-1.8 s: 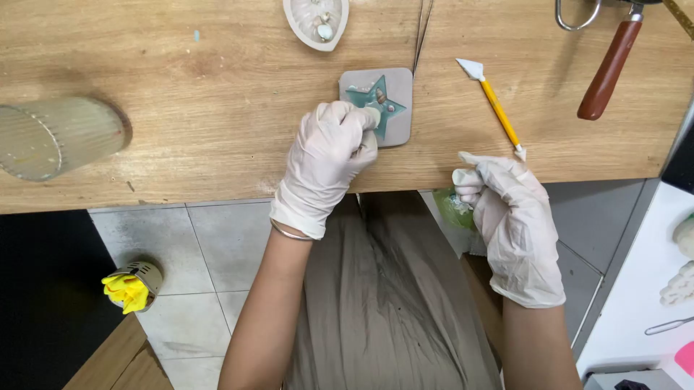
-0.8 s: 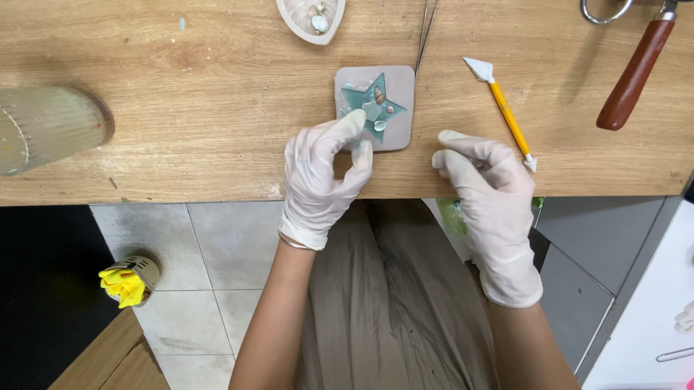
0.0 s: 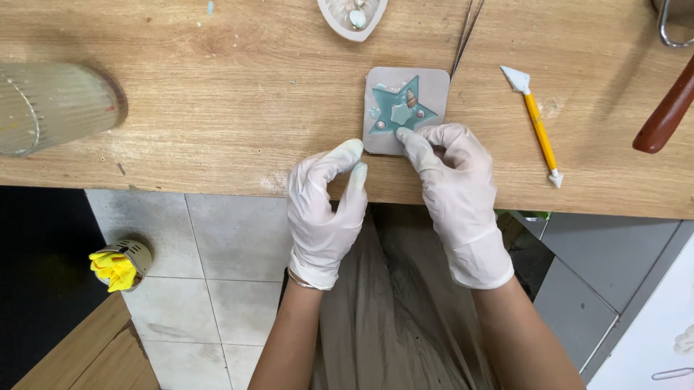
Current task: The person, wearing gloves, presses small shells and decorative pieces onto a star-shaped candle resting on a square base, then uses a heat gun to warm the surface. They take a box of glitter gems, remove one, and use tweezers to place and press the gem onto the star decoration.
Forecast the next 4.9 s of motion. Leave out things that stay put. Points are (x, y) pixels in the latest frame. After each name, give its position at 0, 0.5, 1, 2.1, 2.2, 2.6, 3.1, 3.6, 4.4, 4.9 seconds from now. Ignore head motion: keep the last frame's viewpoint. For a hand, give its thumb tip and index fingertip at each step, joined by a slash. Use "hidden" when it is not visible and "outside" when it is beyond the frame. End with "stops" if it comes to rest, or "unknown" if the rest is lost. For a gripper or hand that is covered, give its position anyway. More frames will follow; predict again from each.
left hand: (361, 170)/(350, 161) (380, 144)/(370, 124) (412, 138)/(412, 110) (404, 145)/(386, 121) (399, 141)/(381, 112) (401, 140)/(375, 105) (411, 127)/(377, 95) (412, 129)/(379, 90) (403, 124)/(377, 93) (406, 132)/(380, 94)
right hand: (403, 138)/(412, 147) (408, 131)/(411, 128) (465, 150)/(456, 141) (414, 152)/(408, 124) (414, 157)/(408, 125) (444, 160)/(442, 138) (508, 157)/(511, 136) (504, 157)/(506, 135) stops

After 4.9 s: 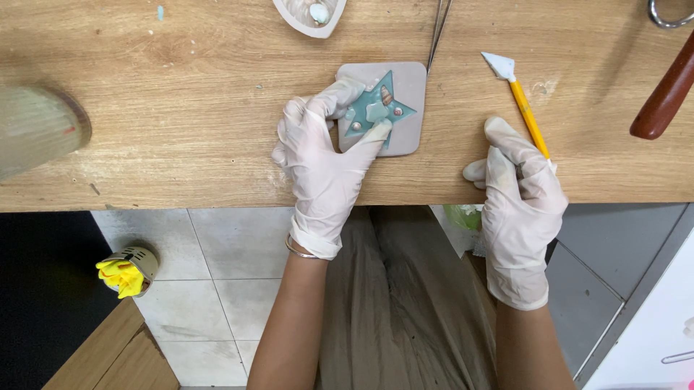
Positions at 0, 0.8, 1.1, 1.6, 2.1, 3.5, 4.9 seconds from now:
left hand: (388, 131)/(355, 93) (384, 120)/(349, 91) (389, 130)/(352, 91) (389, 122)/(350, 91) (397, 122)/(347, 88) (364, 99)/(323, 72) (367, 101)/(313, 81)
right hand: (495, 153)/(495, 129) (498, 151)/(495, 130) (496, 151)/(495, 128) (497, 150)/(496, 131) (501, 150)/(501, 128) (374, 149)/(401, 89) (386, 161)/(411, 107)

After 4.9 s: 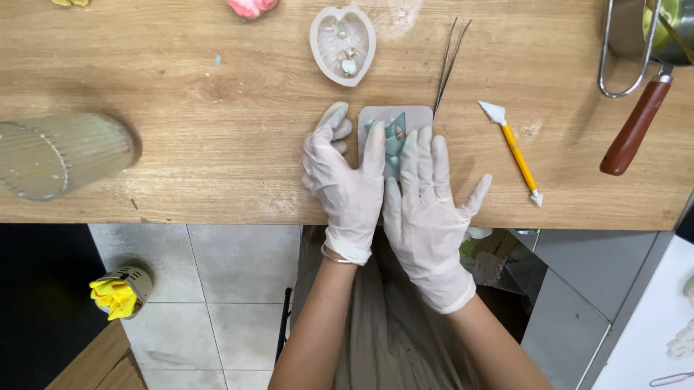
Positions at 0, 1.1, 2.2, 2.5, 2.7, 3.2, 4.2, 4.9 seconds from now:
left hand: (382, 131)/(340, 114) (296, 108)/(287, 82) (350, 76)/(345, 58) (355, 78)/(345, 62) (348, 94)/(351, 67) (353, 140)/(360, 125) (372, 138)/(347, 120) (376, 136)/(352, 111)
right hand: (393, 180)/(416, 137) (366, 41)/(364, 45) (364, 65)/(366, 62) (396, 64)/(383, 63) (413, 78)/(396, 85) (486, 125)/(479, 119) (504, 188)/(500, 181) (413, 180)/(413, 159)

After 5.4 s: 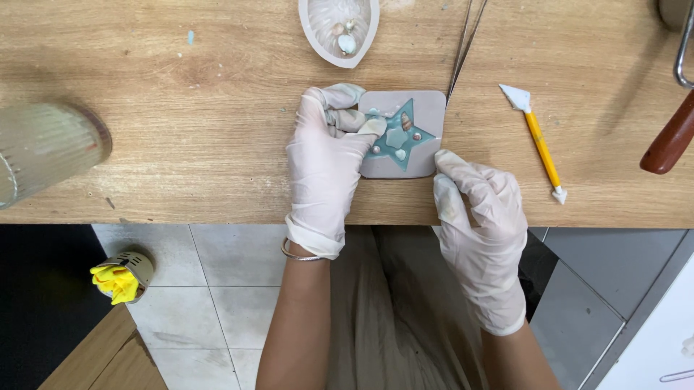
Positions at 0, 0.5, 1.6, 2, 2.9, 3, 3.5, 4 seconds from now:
left hand: (384, 124)/(357, 100) (382, 122)/(355, 99) (288, 137)/(285, 109) (371, 125)/(373, 98) (364, 141)/(377, 138) (370, 146)/(381, 144) (329, 159)/(327, 146) (357, 147)/(350, 132)
right hand: (440, 181)/(442, 161) (453, 181)/(454, 161) (378, 26)/(383, 33) (388, 118)/(387, 116) (377, 158)/(387, 136) (382, 164)/(391, 156) (384, 143)/(377, 133) (400, 146)/(392, 126)

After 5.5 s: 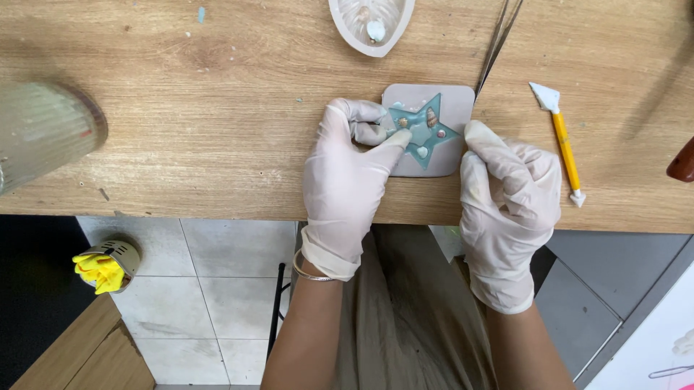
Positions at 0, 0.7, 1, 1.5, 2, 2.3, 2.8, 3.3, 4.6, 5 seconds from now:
pale blue round shell: (375, 30) (375, 30) (375, 30) (375, 30) (375, 30) (375, 30) (388, 21) (403, 10) (418, 146) (422, 142)
left hand: (410, 132)/(378, 112) (401, 126)/(371, 107) (418, 144)/(371, 102) (416, 147)/(371, 106) (410, 130)/(376, 101) (416, 140)/(372, 101) (332, 166)/(314, 145) (348, 64)/(342, 17) (374, 151)/(365, 127) (393, 128)/(381, 100)
right hand: (467, 152)/(475, 136) (471, 153)/(479, 142) (468, 155)/(475, 143) (470, 155)/(478, 144) (476, 159)/(484, 144) (479, 162)/(489, 142) (361, 42)/(401, 37) outside/(406, 13) (413, 156)/(417, 131) (418, 151)/(432, 136)

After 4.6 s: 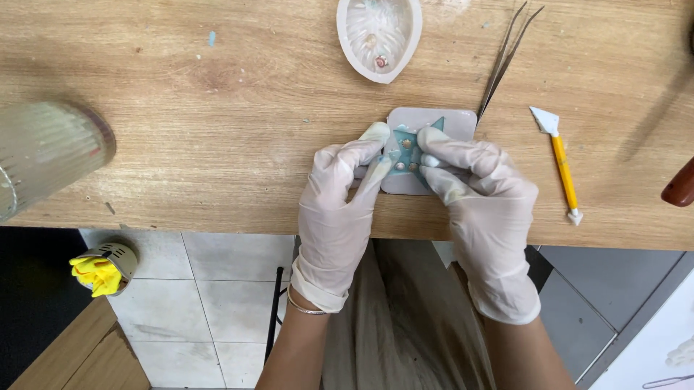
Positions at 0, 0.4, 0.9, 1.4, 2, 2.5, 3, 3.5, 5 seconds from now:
teal star candle on square base: (427, 151) (427, 151) (427, 151) (427, 151) (427, 151) (429, 151) (428, 151) (437, 161) (431, 174)
yellow sculpting tool with white tips: (562, 163) (562, 163) (562, 163) (562, 163) (562, 163) (562, 163) (562, 163) (562, 163) (535, 230)
pale blue round shell: (429, 160) (434, 156) (408, 155) (421, 142) (439, 138) (464, 141) (481, 139) stops
left hand: (387, 165)/(378, 142) (406, 143)/(394, 116) (394, 148)/(381, 123) (403, 141)/(385, 117) (410, 138)/(391, 108) (406, 145)/(391, 105) (396, 134)/(394, 102) (398, 168)/(397, 131) (388, 179)/(383, 147)
right hand: (424, 170)/(429, 146) (429, 165)/(443, 150) (406, 167)/(421, 151) (422, 153)/(435, 143) (432, 148)/(443, 130) (460, 154)/(475, 139) (448, 168)/(435, 158) (444, 191)/(428, 175) (493, 211)/(493, 207)

